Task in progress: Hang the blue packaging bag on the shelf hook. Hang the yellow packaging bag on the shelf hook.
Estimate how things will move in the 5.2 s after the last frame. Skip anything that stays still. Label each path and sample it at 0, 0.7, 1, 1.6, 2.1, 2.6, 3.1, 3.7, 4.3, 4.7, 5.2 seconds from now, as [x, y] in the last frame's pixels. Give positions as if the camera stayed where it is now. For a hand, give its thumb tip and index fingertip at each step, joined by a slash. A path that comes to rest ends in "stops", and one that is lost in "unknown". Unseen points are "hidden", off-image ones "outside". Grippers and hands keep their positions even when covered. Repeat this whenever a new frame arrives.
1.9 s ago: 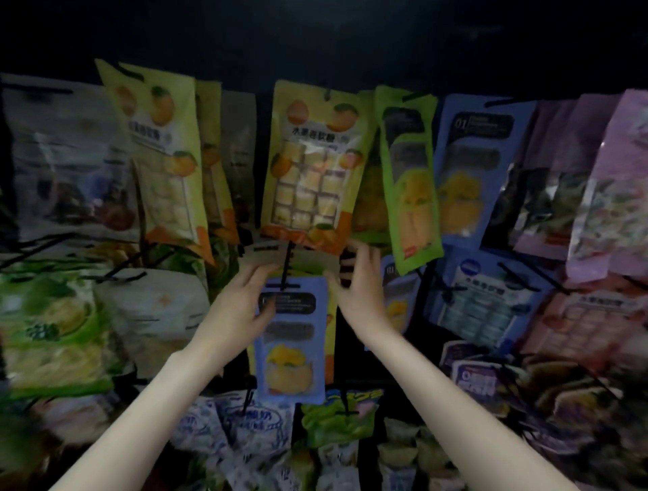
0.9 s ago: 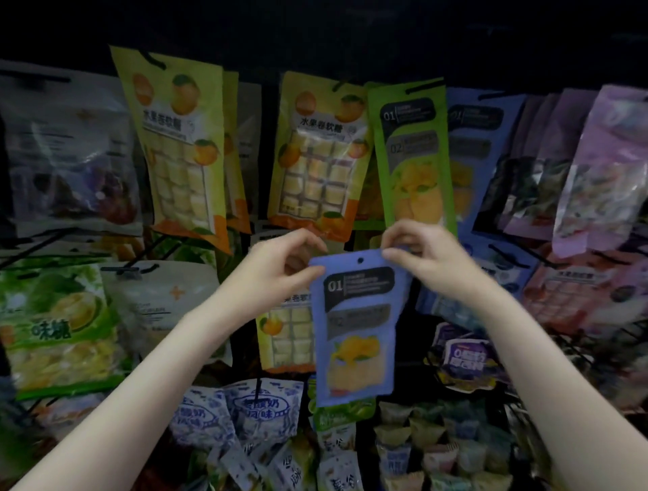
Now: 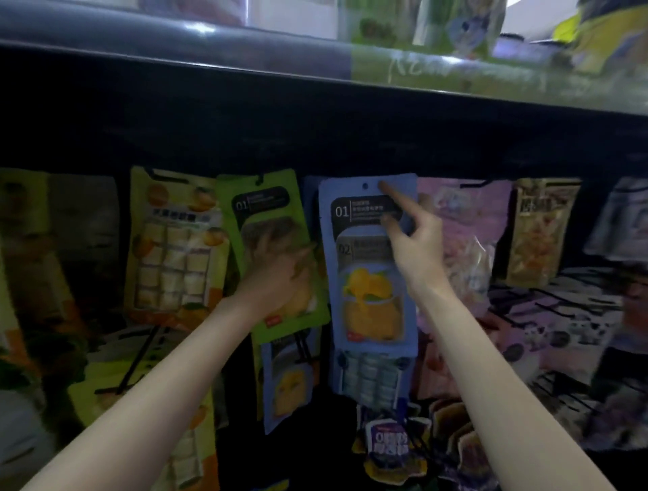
blue dried mango bag: [371, 268] [351, 249] [341, 242] [341, 242] [341, 242] hidden hidden hidden hidden hidden hidden
blue dried mango bag: [289, 380] [289, 380] [289, 380] [284, 382] [354, 413] [360, 273] [370, 270] [344, 242] stops
yellow fruit candy bag: [176, 248] [176, 248] [176, 248] [176, 248] [176, 248] [176, 248] [176, 248] [176, 249] [166, 250] [76, 279] [198, 380]
left hand: [307, 259]/[312, 241] [296, 300]/[304, 263] [264, 319]/[287, 268] [227, 341]/[275, 298] [262, 315]/[275, 295] [325, 231]/[326, 183] [340, 234]/[339, 187] [180, 279]/[171, 247] [149, 268]/[140, 261] [58, 281]/[52, 272] [136, 342]/[140, 298]
right hand: [382, 213]/[382, 183] [364, 215]/[359, 183] [349, 287]/[335, 269] [300, 347]/[295, 342] [353, 369]/[342, 366] [391, 190]/[408, 171] [392, 196]/[379, 175] [272, 258]/[262, 231] [249, 272]/[239, 233] [201, 255]/[199, 244] [239, 340]/[236, 323]

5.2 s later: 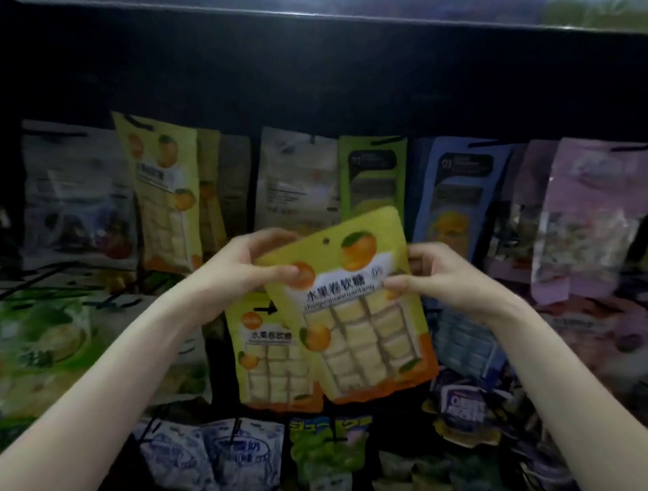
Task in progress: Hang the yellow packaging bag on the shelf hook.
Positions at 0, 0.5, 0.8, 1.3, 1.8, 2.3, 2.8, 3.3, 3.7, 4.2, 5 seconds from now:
yellow fruit candy bag: [354, 306] [410, 395] [419, 374] [421, 368] [422, 375] [452, 384] [432, 374] [406, 326] [378, 327] stops
yellow fruit candy bag: [275, 354] [275, 354] [275, 354] [275, 354] [275, 354] [275, 354] [275, 354] [275, 354] [275, 354] [275, 356] [265, 463]
left hand: [308, 268]/[309, 234] [376, 336]/[406, 313] [376, 346]/[403, 313] [390, 338]/[404, 312] [388, 346]/[405, 314] [382, 346]/[403, 325] [390, 341]/[406, 316] [359, 328]/[373, 293] [321, 269]/[319, 243] [241, 311]/[246, 288] [278, 376]/[280, 372]
right hand: [382, 279]/[371, 266] [432, 343]/[422, 343] [441, 325]/[432, 327] [439, 318]/[434, 332] [443, 326]/[437, 336] [448, 329]/[467, 349] [446, 317]/[441, 324] [431, 296]/[428, 298] [393, 247]/[387, 238] [295, 306]/[295, 287] [322, 375]/[319, 353]

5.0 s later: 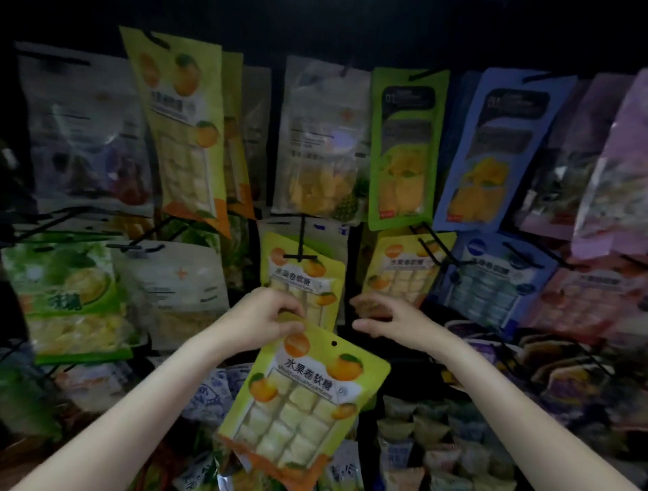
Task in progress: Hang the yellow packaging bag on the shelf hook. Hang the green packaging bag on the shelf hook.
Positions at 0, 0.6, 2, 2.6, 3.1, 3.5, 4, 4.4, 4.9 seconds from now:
yellow fruit candy bag: [302, 400] [441, 313] [453, 239] [453, 239] [453, 239] [453, 239] [453, 239] hidden hidden
yellow fruit candy bag: [302, 278] [302, 278] [323, 303] [467, 335] [469, 312] [493, 313] [485, 286] [467, 275] [467, 275]
green dried mango bag: hidden hidden [312, 281] [312, 281] [312, 281] [312, 281] [312, 281] [306, 289] [315, 306]
left hand: [307, 322]/[308, 319] [407, 258]/[406, 254] [348, 283]/[350, 280] [420, 287]/[421, 277] [443, 261]/[434, 264] [436, 266]/[435, 265] [376, 277]/[391, 245] [280, 301]/[290, 293] [240, 270]/[253, 260]
right hand: [350, 322]/[345, 302] [464, 264]/[456, 264] [344, 296]/[358, 289] [473, 289]/[465, 292] [465, 269]/[454, 271] [468, 264]/[459, 265] [441, 302]/[446, 294] [329, 270]/[337, 254] [322, 269]/[322, 271]

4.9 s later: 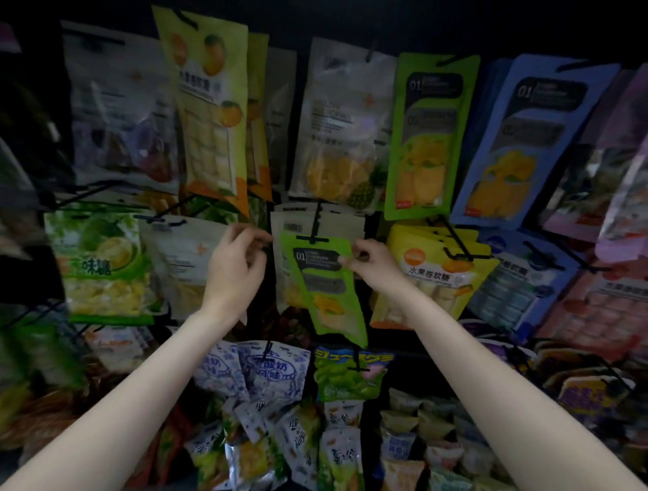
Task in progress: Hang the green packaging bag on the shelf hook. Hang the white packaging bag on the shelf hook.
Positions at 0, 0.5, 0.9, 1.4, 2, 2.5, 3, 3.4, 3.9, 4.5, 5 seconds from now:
green dried mango bag: [326, 289] [413, 256] [469, 174] [470, 159] [455, 168] [435, 139] stops
white dried pineapple bag: [287, 265] [287, 265] [287, 265] [287, 265] [287, 265] [287, 265] [310, 262] [325, 296] [360, 235] [370, 135] [374, 132]
left hand: [256, 247]/[270, 239] [362, 204]/[366, 175] [447, 135]/[444, 65] [440, 122]/[451, 47] [437, 112]/[444, 52] [313, 186]/[322, 171] [272, 240]/[283, 224] [287, 248]/[290, 234] [296, 163]/[311, 125] [381, 76]/[388, 19] [383, 64]/[386, 9]
right hand: [335, 253]/[335, 256] [438, 179]/[441, 174] [529, 71]/[532, 38] [537, 68]/[518, 44] [512, 82]/[494, 44] [374, 203]/[367, 183] [337, 253]/[338, 268] [348, 258]/[349, 268] [418, 145]/[423, 111] [450, 58]/[428, 25] [449, 55]/[427, 26]

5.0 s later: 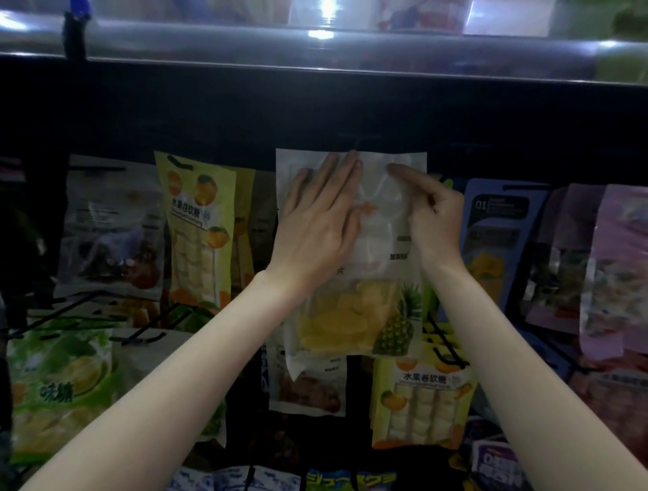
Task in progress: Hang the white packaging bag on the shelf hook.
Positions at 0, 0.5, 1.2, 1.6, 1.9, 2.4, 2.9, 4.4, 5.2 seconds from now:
white dried pineapple bag: [352, 258] [351, 260] [330, 234] [323, 230] stops
white dried red fruit bag: [308, 383] [308, 383] [308, 383] [308, 383] [284, 375] [293, 377] [295, 403] hidden outside
left hand: [355, 201]/[355, 159] [344, 204]/[347, 170] [303, 279]/[310, 244] [315, 332]/[327, 325] [307, 355]/[320, 342] [301, 358]/[318, 344] [299, 358]/[317, 346] [134, 279]/[136, 285] [81, 295]/[86, 252]
right hand: [411, 188]/[390, 168] [410, 189]/[388, 166] [358, 259]/[367, 223] [329, 332]/[338, 290] [327, 331]/[344, 312] [328, 347]/[339, 326] [319, 352]/[325, 374] [203, 316]/[183, 258] [162, 252]/[149, 207]

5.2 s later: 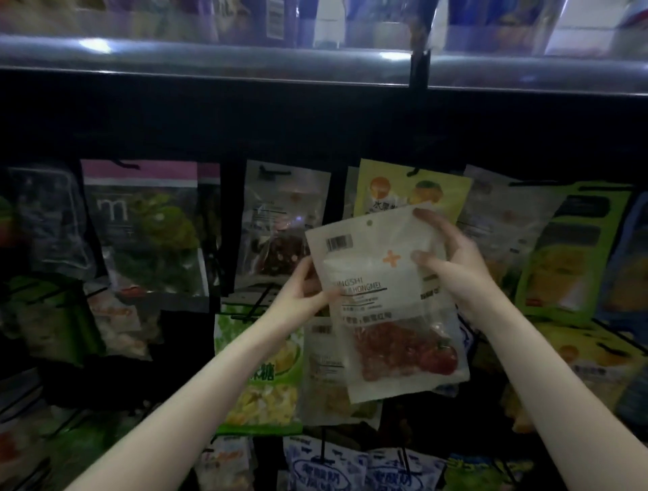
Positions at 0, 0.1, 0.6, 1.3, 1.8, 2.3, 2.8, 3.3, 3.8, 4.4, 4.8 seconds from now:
white dried red fruit bag: [387, 304] [390, 308] [374, 319] [343, 346] [479, 407] [614, 465] [598, 447] [582, 432] [556, 419] [550, 430] [531, 382]
yellow fruit candy bag: [410, 197] [410, 197] [410, 197] [425, 240] [624, 379] outside [626, 405] [630, 404] [627, 412] [621, 405] outside
left hand: [348, 284]/[328, 247] [351, 262]/[338, 243] [343, 241]/[342, 234] [343, 248]/[345, 252] [477, 311]/[480, 317] [590, 381]/[584, 386] [576, 373]/[565, 375] [557, 355]/[545, 356] [528, 359]/[519, 357] [519, 379]/[518, 377] [484, 309]/[471, 310]
right hand: [410, 249]/[412, 209] [410, 252]/[410, 214] [384, 267]/[382, 226] [465, 175]/[461, 171] [630, 291]/[630, 283] outside outside/[642, 356] [647, 358]/[640, 355] outside/[647, 358] outside [618, 310]/[619, 286]

